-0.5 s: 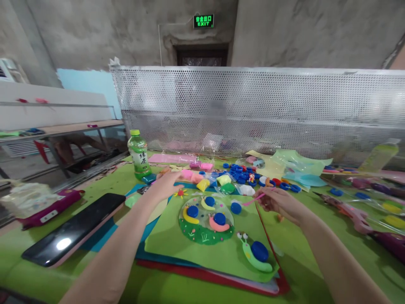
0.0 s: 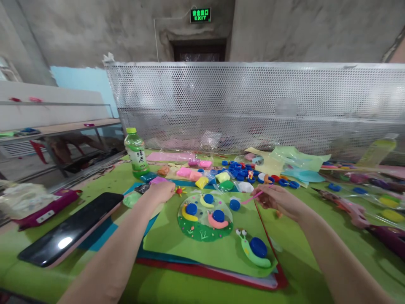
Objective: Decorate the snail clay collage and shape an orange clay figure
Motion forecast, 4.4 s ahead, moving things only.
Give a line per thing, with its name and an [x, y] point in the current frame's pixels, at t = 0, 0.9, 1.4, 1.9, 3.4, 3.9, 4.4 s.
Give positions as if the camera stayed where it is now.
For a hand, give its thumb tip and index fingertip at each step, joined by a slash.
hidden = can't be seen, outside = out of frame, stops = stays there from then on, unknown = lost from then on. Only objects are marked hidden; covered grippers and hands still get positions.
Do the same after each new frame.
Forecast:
pink sculpting stick: [252, 198] [253, 198] [264, 214] stops
pink hot glue gun: [350, 210] [350, 210] [350, 210] [350, 210] hidden [384, 178] [268, 174]
left hand: [176, 197]/[173, 192] [180, 195]/[178, 191] [177, 190]/[174, 188] [175, 189]/[173, 186] [165, 191]/[170, 197] [178, 193]/[178, 192] [194, 182]/[191, 176]
right hand: [254, 187]/[254, 196] [255, 186]/[255, 196] [266, 185]/[271, 196] unknown

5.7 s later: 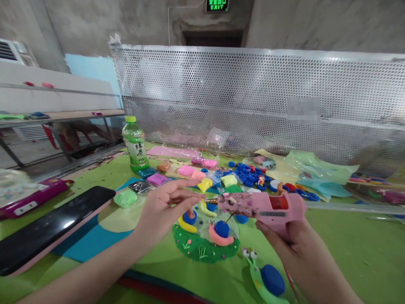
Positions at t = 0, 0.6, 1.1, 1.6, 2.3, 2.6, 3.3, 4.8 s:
pink hot glue gun: [266, 209] [264, 210] [261, 210] [272, 207] [288, 203] [292, 203] [295, 204] [297, 202]
left hand: [197, 197]/[196, 186] [196, 197]/[195, 187] [192, 192]/[189, 184] [171, 192]/[167, 191] [169, 194]/[169, 190] [168, 195]/[167, 188] [169, 193]/[170, 187] [168, 194]/[175, 180]
right hand: [256, 220]/[255, 222] [256, 220]/[257, 225] [255, 221]/[262, 234] [262, 214]/[289, 237] [269, 213]/[279, 225] [269, 211]/[272, 217] [271, 212]/[269, 211] [275, 212]/[270, 207]

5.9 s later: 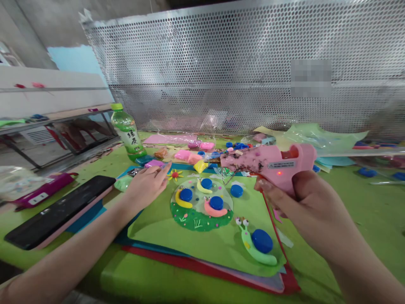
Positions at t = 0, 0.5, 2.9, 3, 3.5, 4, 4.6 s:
pink hot glue gun: [272, 165] [273, 164] [376, 186] stops
right hand: [263, 181]/[256, 175] [262, 182]/[256, 175] [299, 164]/[294, 164] [301, 168]/[303, 165] [298, 171]/[301, 164] [287, 175]/[287, 167] [287, 179]/[280, 182]

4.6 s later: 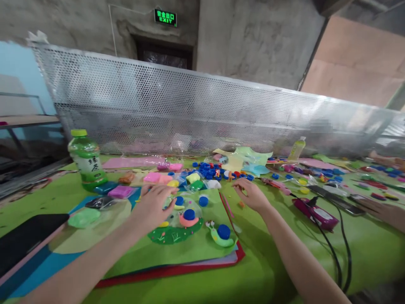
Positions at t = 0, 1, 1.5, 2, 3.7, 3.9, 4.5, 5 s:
pink sculpting stick: [227, 205] [227, 205] [227, 205] [227, 201] [224, 180] stops
bag of light green clay: [85, 218] [85, 218] [85, 218] [85, 218] [117, 194] [123, 194] [118, 181] [127, 182]
left hand: [177, 196]/[180, 190] [171, 188]/[171, 178] [168, 190]/[169, 182] [153, 184]/[151, 177] [117, 202]/[106, 205] [122, 200]/[113, 201] [130, 171]/[122, 170] [134, 173]/[130, 174]
right hand: [235, 187]/[232, 190] [232, 191]/[229, 192] [225, 205]/[229, 205] [228, 203]/[231, 206] [215, 178]/[215, 184] [215, 179]/[215, 185] [218, 177]/[219, 185] [219, 176]/[220, 184]

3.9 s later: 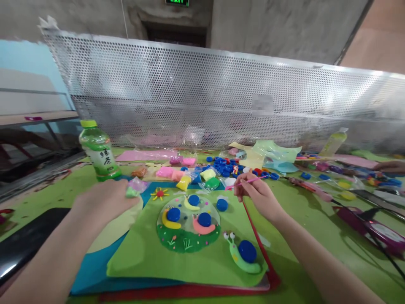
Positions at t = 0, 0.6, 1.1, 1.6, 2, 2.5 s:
bag of light green clay: [132, 191] [126, 177] [135, 178] [144, 179] [152, 181] [164, 186]
left hand: [133, 196]/[124, 195] [140, 164]/[133, 163] [144, 167]/[141, 167] [146, 166]/[146, 162] [151, 168]/[152, 163] [163, 171]/[161, 167]
right hand: [238, 178]/[237, 186] [242, 177]/[242, 185] [243, 175]/[243, 184] [246, 173]/[246, 180] [246, 171]/[244, 178] [245, 174]/[235, 176]

